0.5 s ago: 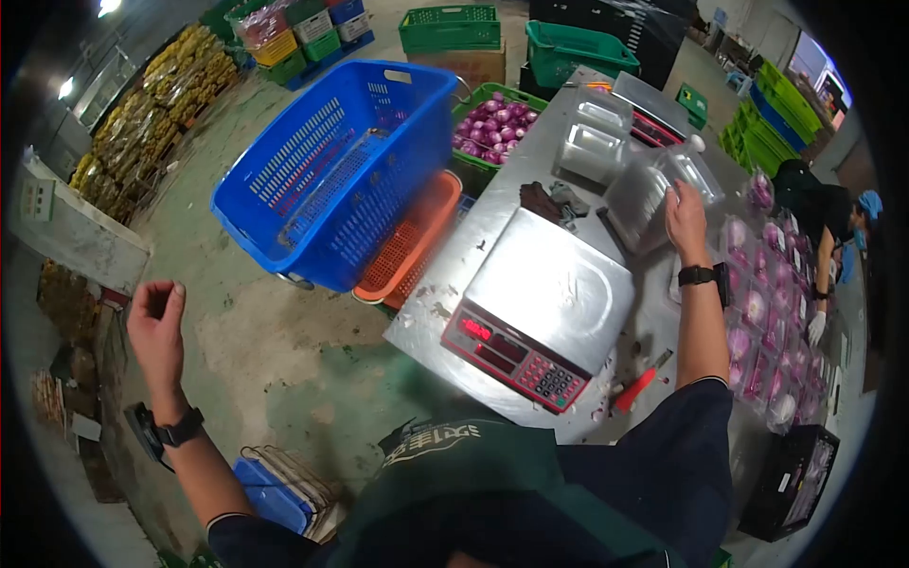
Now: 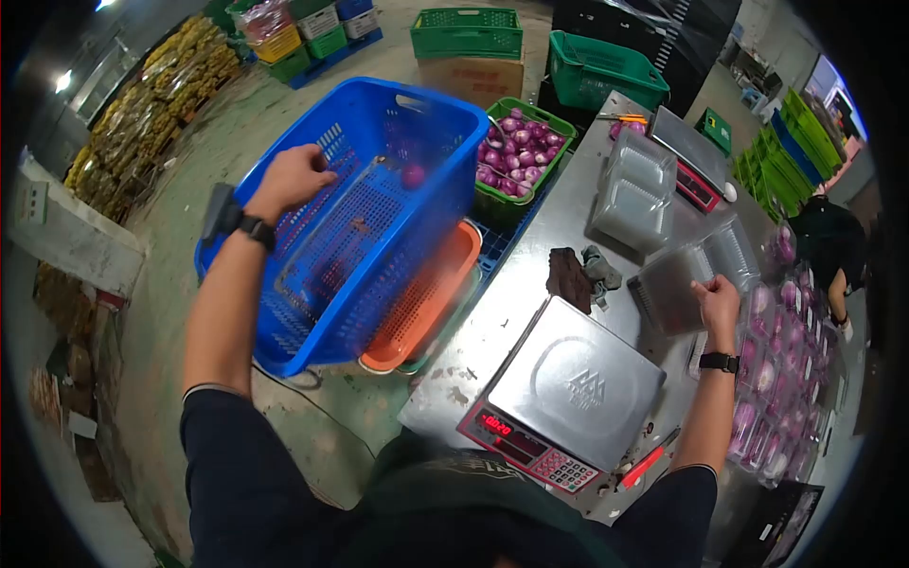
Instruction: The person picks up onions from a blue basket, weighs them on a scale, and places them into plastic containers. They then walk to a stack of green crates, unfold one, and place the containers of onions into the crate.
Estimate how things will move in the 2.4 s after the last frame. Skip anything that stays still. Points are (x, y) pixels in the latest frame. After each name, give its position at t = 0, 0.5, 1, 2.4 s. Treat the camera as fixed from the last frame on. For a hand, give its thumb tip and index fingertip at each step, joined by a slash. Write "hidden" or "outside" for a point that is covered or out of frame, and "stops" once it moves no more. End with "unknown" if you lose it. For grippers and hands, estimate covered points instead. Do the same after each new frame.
peeled red onion: (413, 176) (415, 168) (402, 139) (558, 399)
clear plastic clamshell container: (710, 267) (586, 358) (574, 342) (571, 394)
left hand: (331, 179)/(317, 172) (420, 181)/(411, 159) (402, 134)/(412, 138) (222, 298)/(215, 301)
right hand: (696, 282)/(708, 294) (571, 405)/(590, 401) (529, 378)/(549, 369) (549, 421)/(578, 396)

